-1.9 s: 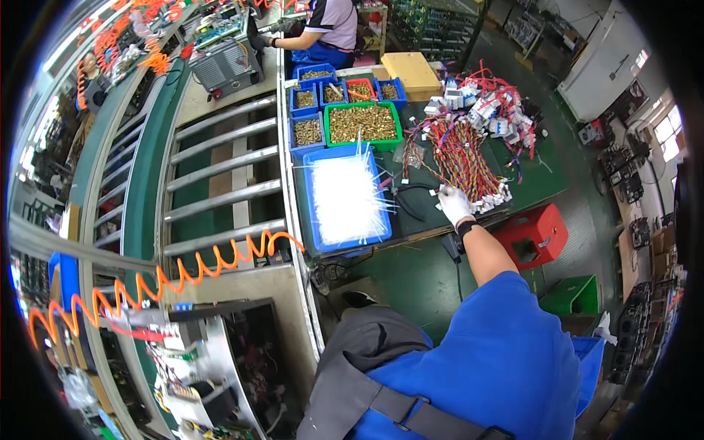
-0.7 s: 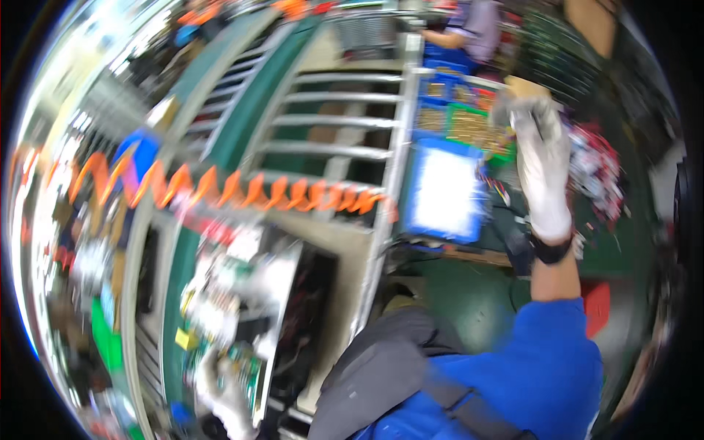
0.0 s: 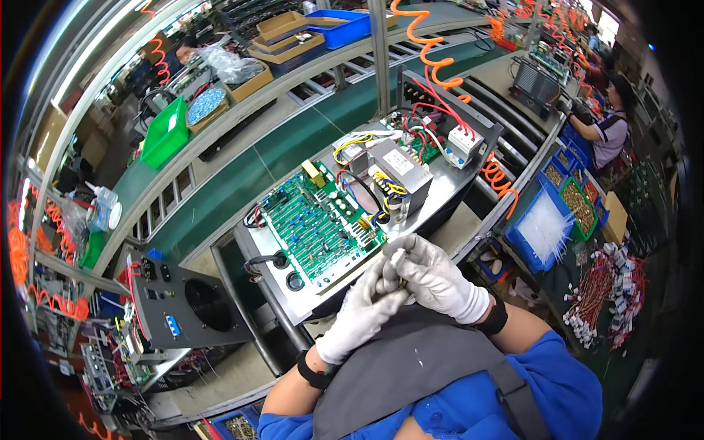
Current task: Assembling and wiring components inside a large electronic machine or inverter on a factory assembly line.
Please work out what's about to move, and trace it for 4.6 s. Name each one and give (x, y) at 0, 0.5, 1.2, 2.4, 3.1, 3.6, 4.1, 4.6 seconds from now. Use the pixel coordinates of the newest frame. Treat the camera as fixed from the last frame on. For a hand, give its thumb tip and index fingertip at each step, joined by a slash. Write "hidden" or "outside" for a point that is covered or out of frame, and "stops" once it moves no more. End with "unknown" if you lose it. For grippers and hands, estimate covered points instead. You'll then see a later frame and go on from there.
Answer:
thin red and yellow wire harness with white connectors: (401, 282) (424, 265) hidden hidden (352, 289) (370, 288) (366, 285) (370, 295)
left hand: (403, 296)/(392, 255) (423, 275)/(418, 259) (378, 236)/(374, 234) (378, 242)/(374, 240) (373, 236)/(367, 235) (376, 238)/(363, 236) (375, 240)/(365, 233) (380, 237)/(373, 230)
right hand: (401, 261)/(388, 253) (424, 259)/(422, 257) (396, 251)/(383, 255) (389, 267)/(373, 253) (377, 265)/(368, 256) (387, 261)/(375, 249) (379, 259)/(365, 249) (377, 261)/(369, 258)

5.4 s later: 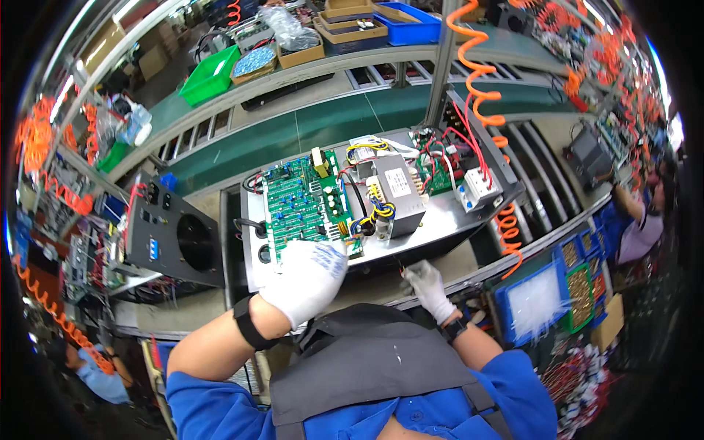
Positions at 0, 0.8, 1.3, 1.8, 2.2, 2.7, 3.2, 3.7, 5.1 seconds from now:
thin red and yellow wire harness with white connectors: (403, 271) (372, 280) (366, 185) (376, 210) (372, 209) (352, 184) (350, 183) (363, 188) hidden
left hand: (329, 260)/(330, 257) (370, 251)/(373, 242) (347, 165)/(353, 158) (361, 185)/(374, 186) (363, 202)/(372, 201) (350, 161)/(354, 155) (311, 161)/(320, 138) (260, 261)/(249, 239) (263, 260)/(258, 243)
right hand: (406, 273)/(406, 272) (405, 266)/(402, 242) (383, 244)/(383, 244) (386, 239)/(385, 241) (373, 223)/(372, 222) (370, 172)/(372, 162) (338, 156)/(343, 167) (347, 168)/(360, 168) (332, 168)/(340, 162)

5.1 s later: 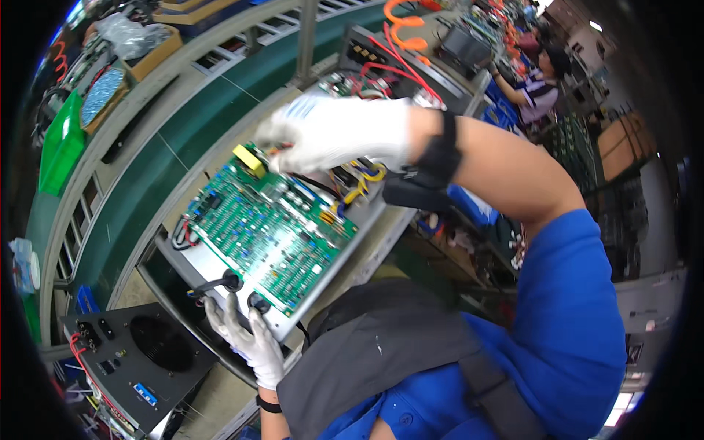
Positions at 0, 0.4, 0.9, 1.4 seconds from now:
thin red and yellow wire harness with white connectors: hidden (298, 166) (298, 166) (357, 250)
left hand: (250, 311)/(228, 297) (351, 306)/(347, 287) (360, 249)/(362, 228) (340, 255)/(338, 242)
right hand: (286, 159)/(283, 148) (363, 235)/(354, 239) (355, 241)/(345, 237) (357, 255)/(352, 246)

